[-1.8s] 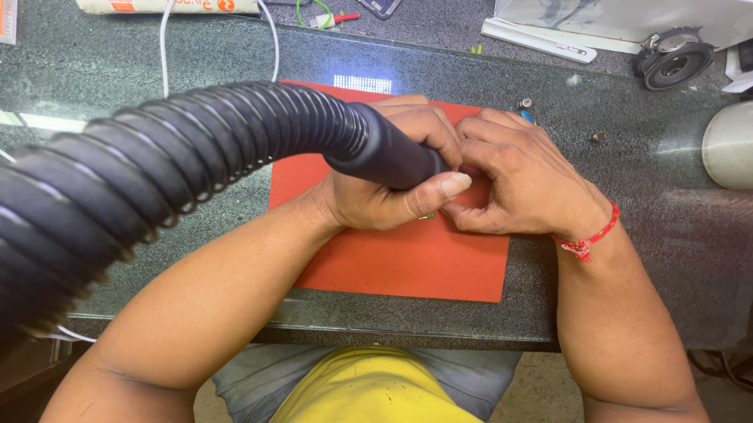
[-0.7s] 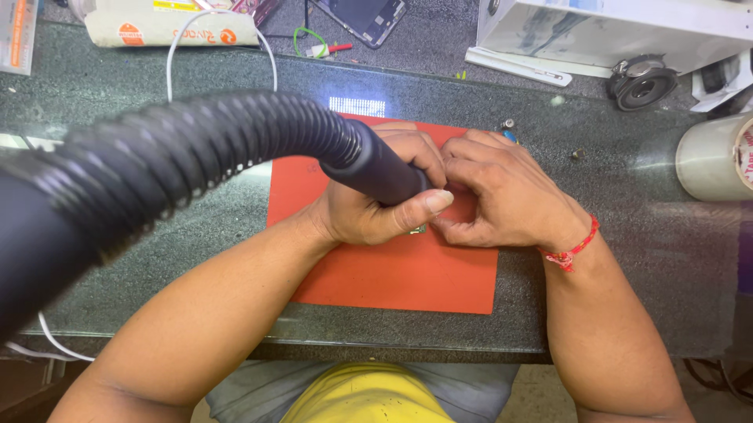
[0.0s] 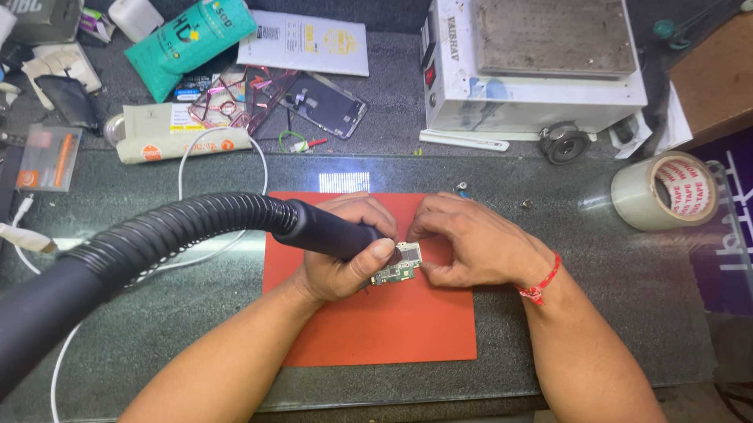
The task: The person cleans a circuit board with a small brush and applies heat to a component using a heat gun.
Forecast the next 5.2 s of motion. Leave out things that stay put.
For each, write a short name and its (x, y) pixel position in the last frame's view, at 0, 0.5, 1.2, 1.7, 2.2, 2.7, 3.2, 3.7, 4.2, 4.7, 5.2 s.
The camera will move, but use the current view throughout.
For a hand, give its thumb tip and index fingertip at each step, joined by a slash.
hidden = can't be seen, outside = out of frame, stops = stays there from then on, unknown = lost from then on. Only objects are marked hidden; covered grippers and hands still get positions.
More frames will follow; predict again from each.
black heat gun with ribbed hose: (325, 233) (337, 232) stops
left hand: (392, 247)/(385, 241) (405, 243)/(396, 240) (403, 243)/(396, 237) (404, 250)/(395, 242) (406, 249)/(395, 242) stops

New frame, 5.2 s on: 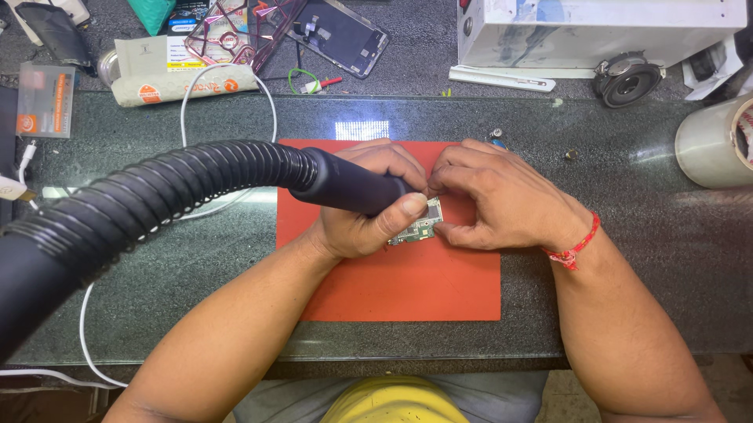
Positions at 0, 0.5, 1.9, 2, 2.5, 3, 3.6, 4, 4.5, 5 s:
right hand: (445, 231)/(439, 195) (445, 231)/(439, 195) (445, 231)/(439, 197) (445, 231)/(439, 196) (444, 230)/(438, 195) (443, 231)/(437, 196) (442, 233)/(437, 197) (443, 230)/(438, 196) (440, 217)/(428, 179) (441, 224)/(434, 193)

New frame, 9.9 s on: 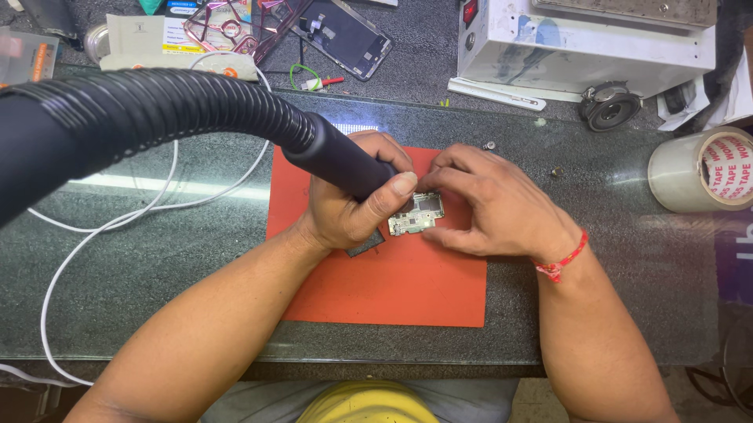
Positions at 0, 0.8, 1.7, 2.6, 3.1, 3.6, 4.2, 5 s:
black heat gun with ribbed hose: (340, 160) (338, 162) (333, 158) (348, 177) (363, 194) (348, 188) (353, 177) (359, 183)
left hand: (410, 181)/(402, 180) (406, 180)/(396, 179) (406, 171)/(395, 175) (415, 199)/(405, 195) (428, 219)/(416, 210) (419, 210)/(408, 199) (420, 191)/(409, 178) (428, 199)/(414, 187)

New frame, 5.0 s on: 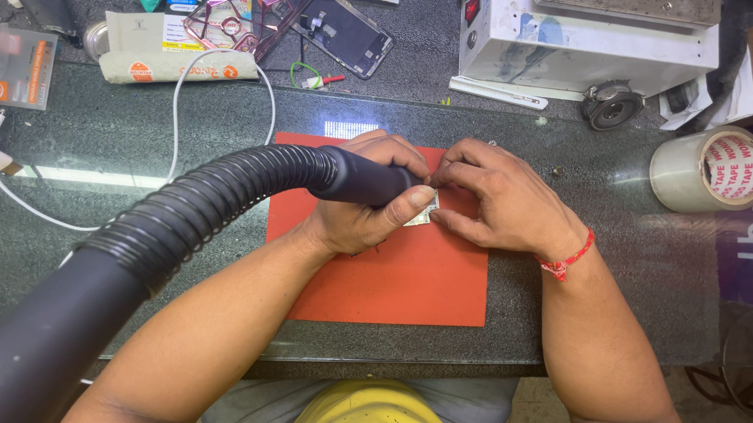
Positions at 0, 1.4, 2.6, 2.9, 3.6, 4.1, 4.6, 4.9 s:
black heat gun with ribbed hose: (360, 179) (367, 189) (358, 193) (359, 193) (372, 201) (370, 197) (363, 194) (358, 191)
left hand: (431, 195)/(417, 182) (436, 212)/(424, 194) (428, 213)/(418, 190) (430, 215)/(421, 191) (435, 226)/(426, 198) (435, 219)/(422, 195) (432, 216)/(423, 193) (428, 213)/(419, 195)

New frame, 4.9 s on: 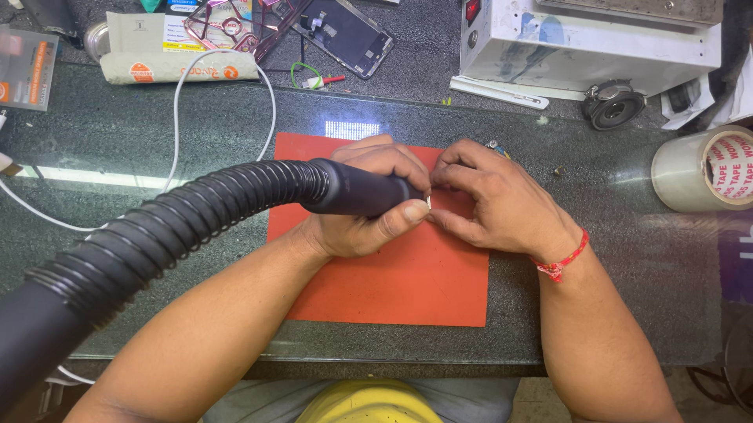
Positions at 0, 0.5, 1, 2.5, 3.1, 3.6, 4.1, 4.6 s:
black heat gun with ribbed hose: (356, 190) (358, 189) (357, 189) (353, 188) (356, 189) (352, 192) (319, 150) (366, 180)
small green circuit board: (426, 203) (424, 206) (419, 209) (413, 208) (425, 207) (414, 207) (403, 243) (403, 243)
left hand: (426, 213)/(417, 194) (427, 206)/(416, 189) (426, 203)/(416, 184) (425, 202)/(414, 185) (425, 209)/(419, 191) (421, 208)/(414, 187) (381, 174)/(394, 179) (422, 200)/(402, 204)
right hand: (435, 218)/(434, 185) (437, 218)/(436, 187) (435, 219)/(433, 186) (438, 218)/(433, 186) (437, 217)/(435, 187) (438, 218)/(432, 185) (448, 237)/(439, 209) (431, 178)/(437, 176)

